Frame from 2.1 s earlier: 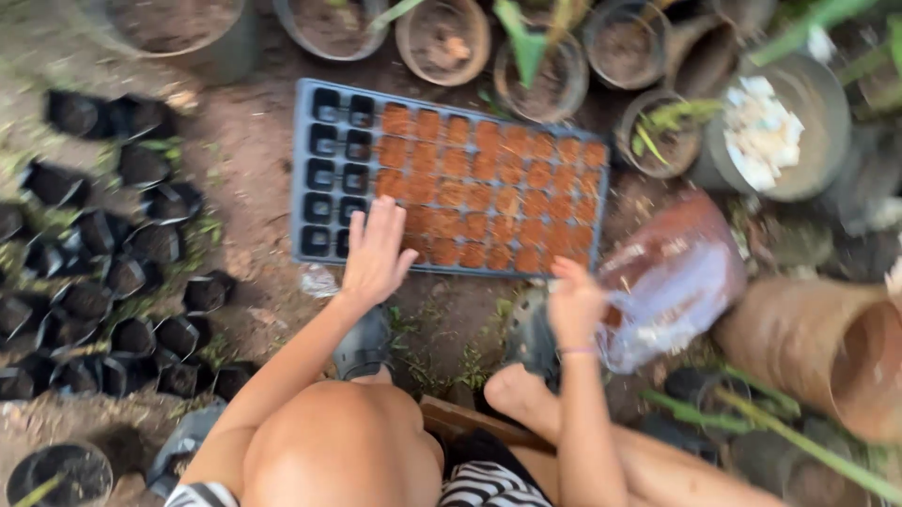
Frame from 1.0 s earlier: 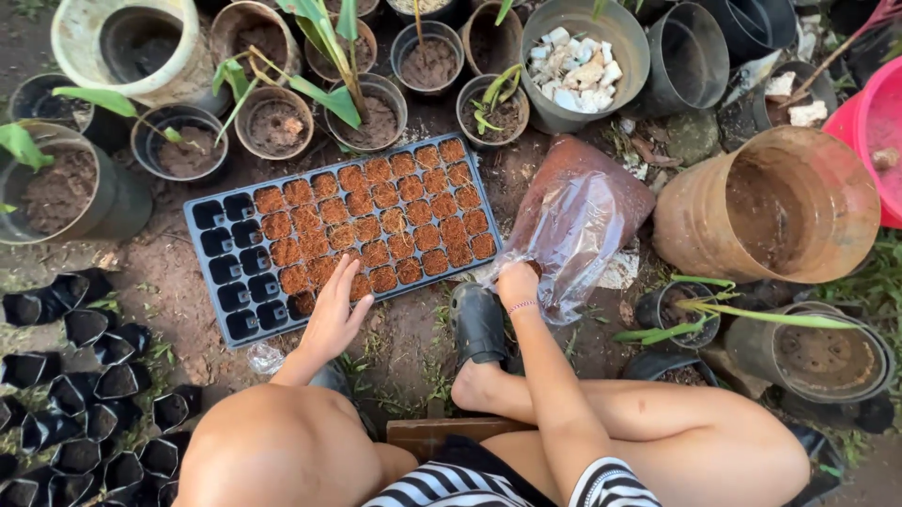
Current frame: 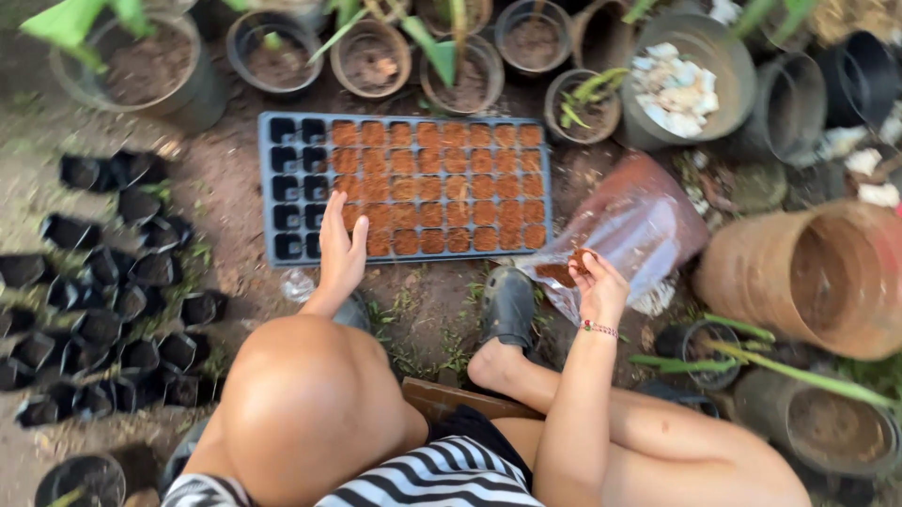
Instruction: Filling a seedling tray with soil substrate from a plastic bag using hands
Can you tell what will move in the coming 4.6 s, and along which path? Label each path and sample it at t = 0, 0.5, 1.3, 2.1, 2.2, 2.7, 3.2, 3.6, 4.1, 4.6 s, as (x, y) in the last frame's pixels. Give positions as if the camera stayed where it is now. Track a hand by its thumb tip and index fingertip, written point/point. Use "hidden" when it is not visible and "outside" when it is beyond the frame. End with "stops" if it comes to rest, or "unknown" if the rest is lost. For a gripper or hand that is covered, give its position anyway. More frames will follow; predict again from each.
handful of reddish-brown soil: (579, 261) (406, 238) (343, 238) stops
handful of reddish-brown soil: hidden hidden hidden hidden hidden hidden hidden hidden (577, 283) (481, 254)
left hand: (363, 222)/(343, 195) (312, 238)/(301, 227) (346, 264)/(339, 245) (351, 266)/(339, 238) (357, 263)/(345, 236) (404, 254)/(410, 236) (413, 255)/(421, 237) (411, 253)/(417, 237) (396, 251)/(399, 234) (331, 250)/(319, 233)
right hand: (584, 252)/(586, 252) (407, 230)/(408, 222) (359, 251)/(352, 222) (373, 255)/(349, 238) (394, 238)/(378, 224) (558, 279)/(552, 288) (528, 270)/(550, 271) (559, 258)/(561, 264) (572, 273)/(576, 270) (474, 248)/(475, 237)

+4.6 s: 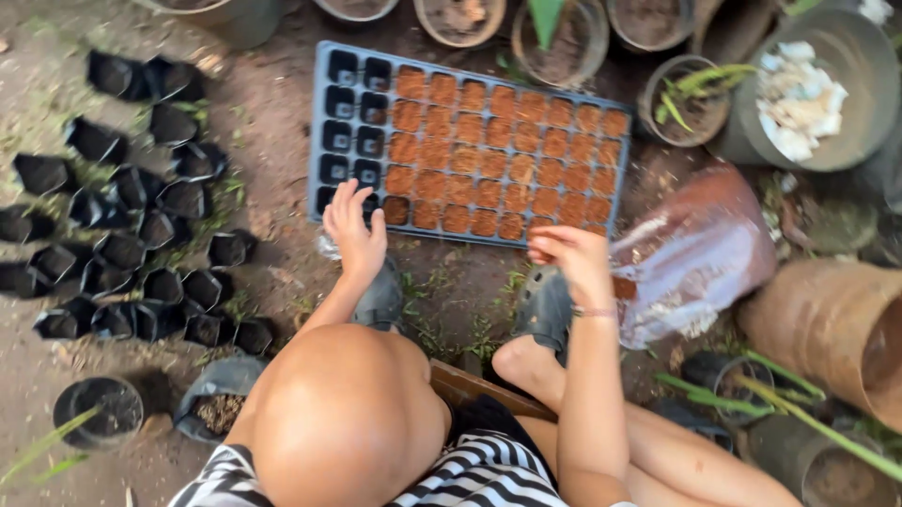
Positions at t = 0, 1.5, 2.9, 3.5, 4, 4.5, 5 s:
handful of reddish-brown soil: (540, 249) (399, 207) (399, 207) hidden hidden hidden hidden
handful of reddish-brown soil: hidden hidden hidden hidden (616, 286) (600, 262) (419, 198)
left hand: (379, 213)/(370, 192) (377, 219)/(367, 193) (453, 232)/(456, 209) (447, 230)/(450, 209) (442, 229)/(445, 209) (388, 205)/(381, 184) (384, 226)/(381, 203)
right hand: (535, 241)/(536, 229) (436, 230)/(442, 200) (606, 269)/(610, 266) (601, 275)/(596, 275) (615, 273)/(623, 271) (594, 259)/(600, 249) (414, 198)/(411, 184)

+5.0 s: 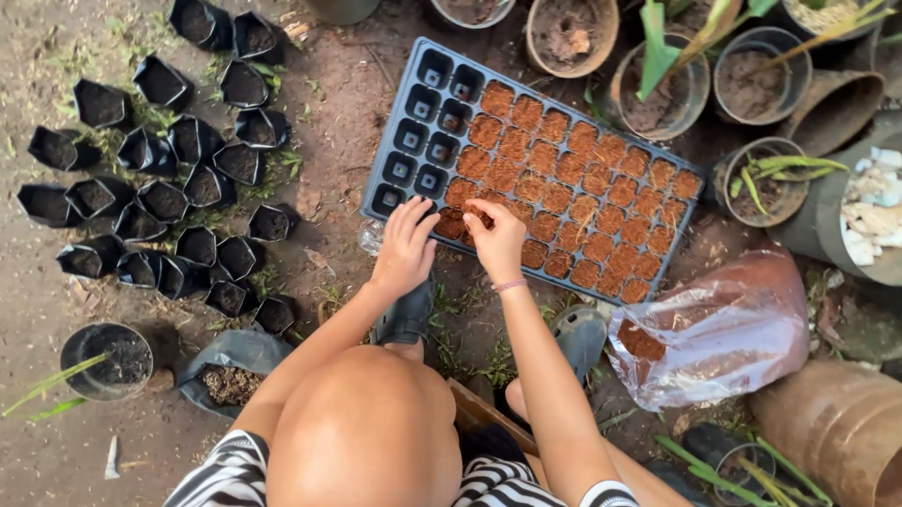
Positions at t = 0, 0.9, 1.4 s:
handful of reddish-brown soil: (475, 215) (467, 233) (467, 233)
left hand: (434, 237)/(439, 215) (460, 256)/(465, 229) (454, 247)/(457, 224)
right hand: (468, 214)/(469, 199) (491, 257)/(477, 230) (488, 241)/(472, 215)

